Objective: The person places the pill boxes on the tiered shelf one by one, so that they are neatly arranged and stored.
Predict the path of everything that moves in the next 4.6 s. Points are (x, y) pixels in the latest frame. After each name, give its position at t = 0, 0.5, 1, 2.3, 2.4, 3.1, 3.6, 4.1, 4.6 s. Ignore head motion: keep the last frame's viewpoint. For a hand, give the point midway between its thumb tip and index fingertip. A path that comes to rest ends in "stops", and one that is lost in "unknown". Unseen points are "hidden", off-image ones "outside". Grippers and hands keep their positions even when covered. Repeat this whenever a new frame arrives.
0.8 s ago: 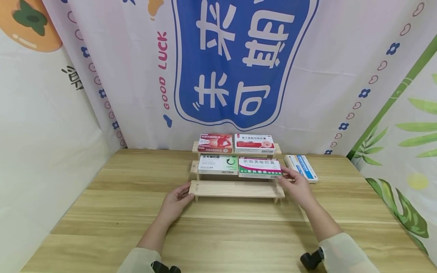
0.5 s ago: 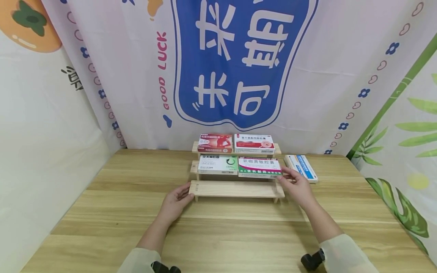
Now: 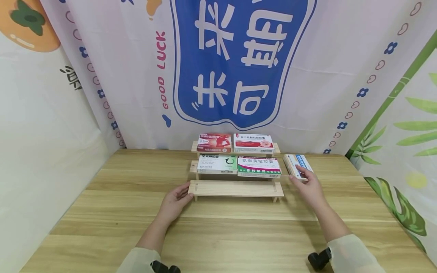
blue and white pill box: (298, 166) (299, 167) (299, 167) (306, 169) (307, 168) (307, 163) (282, 166) (254, 181) (240, 194)
right hand: (287, 170) (296, 171) (296, 175) (306, 176) (307, 176) (311, 175) (289, 179) (264, 191) (249, 204)

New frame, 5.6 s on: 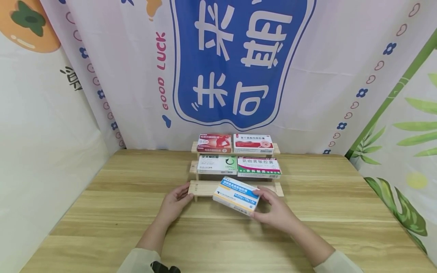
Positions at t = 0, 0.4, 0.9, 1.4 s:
right hand: (245, 203) (248, 198) (248, 195) (246, 193)

